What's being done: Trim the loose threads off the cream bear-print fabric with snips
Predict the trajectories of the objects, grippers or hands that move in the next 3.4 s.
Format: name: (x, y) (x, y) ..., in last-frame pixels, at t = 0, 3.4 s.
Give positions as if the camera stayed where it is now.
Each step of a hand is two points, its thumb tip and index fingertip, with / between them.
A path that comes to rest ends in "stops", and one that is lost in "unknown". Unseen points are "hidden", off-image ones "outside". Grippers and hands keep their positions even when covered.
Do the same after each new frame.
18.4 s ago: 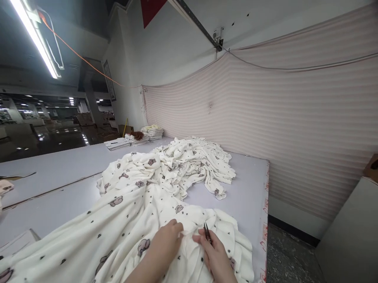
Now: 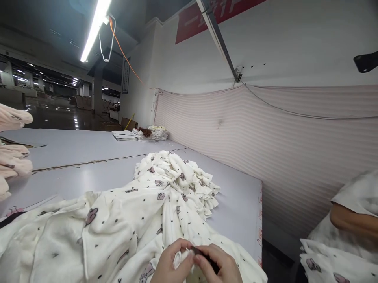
cream bear-print fabric: (154, 232) (176, 240)
left hand: (193, 255)/(193, 253) (194, 262)/(190, 267)

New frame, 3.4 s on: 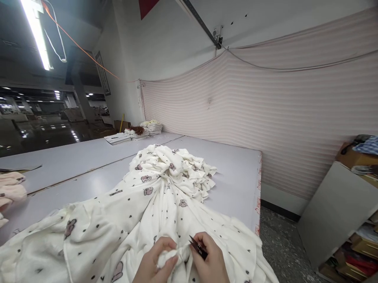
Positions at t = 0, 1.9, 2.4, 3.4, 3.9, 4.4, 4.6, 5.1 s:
black thread snips: (198, 248) (194, 254) (203, 252) (251, 265) (236, 265) (203, 261) (206, 269) (210, 279)
cream bear-print fabric: (159, 232) (160, 228) (161, 229) (162, 252) (178, 254) (170, 250) stops
left hand: (175, 249)/(174, 253) (178, 245)/(182, 228) (175, 245)/(179, 227) (114, 229)/(120, 222) (211, 268)/(211, 242) (176, 257)/(169, 263) (175, 271)/(179, 263) (185, 272)/(193, 274)
right hand: (194, 248)/(195, 254) (190, 253)/(186, 246) (195, 250)/(190, 248) (240, 258)/(237, 255) (230, 263)/(222, 259) (200, 266)/(196, 250) (197, 264)/(197, 267) (206, 282)/(200, 276)

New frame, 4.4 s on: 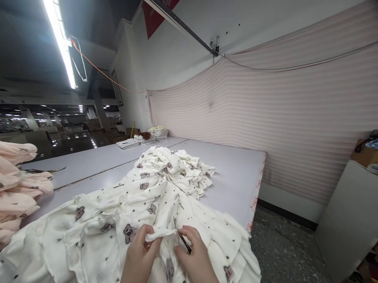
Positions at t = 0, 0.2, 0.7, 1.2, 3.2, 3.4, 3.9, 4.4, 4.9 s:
black thread snips: (185, 242) (186, 247) (187, 254) (194, 245) (194, 251) (193, 245) (222, 244) (209, 244) (187, 225)
left hand: (160, 234)/(155, 239) (158, 244)/(161, 238) (166, 246)/(172, 247) (163, 241)/(170, 242) (182, 248)/(181, 253) (186, 248)/(184, 255) (157, 216)/(159, 214) (181, 222)/(182, 232) (176, 230)/(176, 223)
right hand: (181, 245)/(180, 232) (178, 242)/(178, 245) (183, 255)/(179, 251) (189, 246)/(187, 248) (186, 256)/(180, 252) (185, 249)/(182, 256) (213, 234)/(210, 246) (204, 239)/(204, 237) (182, 225)/(177, 225)

